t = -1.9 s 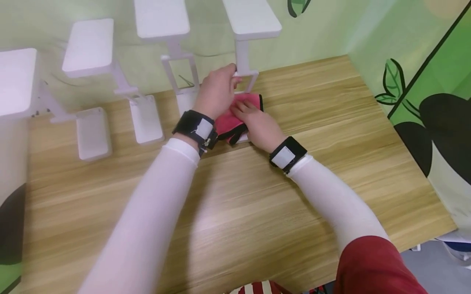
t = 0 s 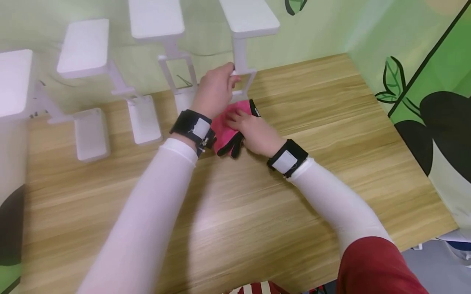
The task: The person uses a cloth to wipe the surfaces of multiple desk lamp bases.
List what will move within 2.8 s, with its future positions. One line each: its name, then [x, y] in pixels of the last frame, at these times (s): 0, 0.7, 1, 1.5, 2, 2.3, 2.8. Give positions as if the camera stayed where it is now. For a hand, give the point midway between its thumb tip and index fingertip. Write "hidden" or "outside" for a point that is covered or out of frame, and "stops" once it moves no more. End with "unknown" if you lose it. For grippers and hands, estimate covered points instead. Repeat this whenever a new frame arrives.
pink cloth with black trim: [233, 127] [248, 140] [233, 128] [242, 124] [248, 141] [248, 139] [244, 137]
white folding desk lamp: [241, 62] [241, 62] [241, 62] [241, 62] [241, 61] [240, 54] [237, 49]
left hand: [236, 83] [236, 83] [236, 83] [237, 84] [236, 82] [234, 76] [231, 60]
right hand: [233, 128] [250, 140] [237, 131] [244, 127] [252, 140] [252, 137] [252, 133]

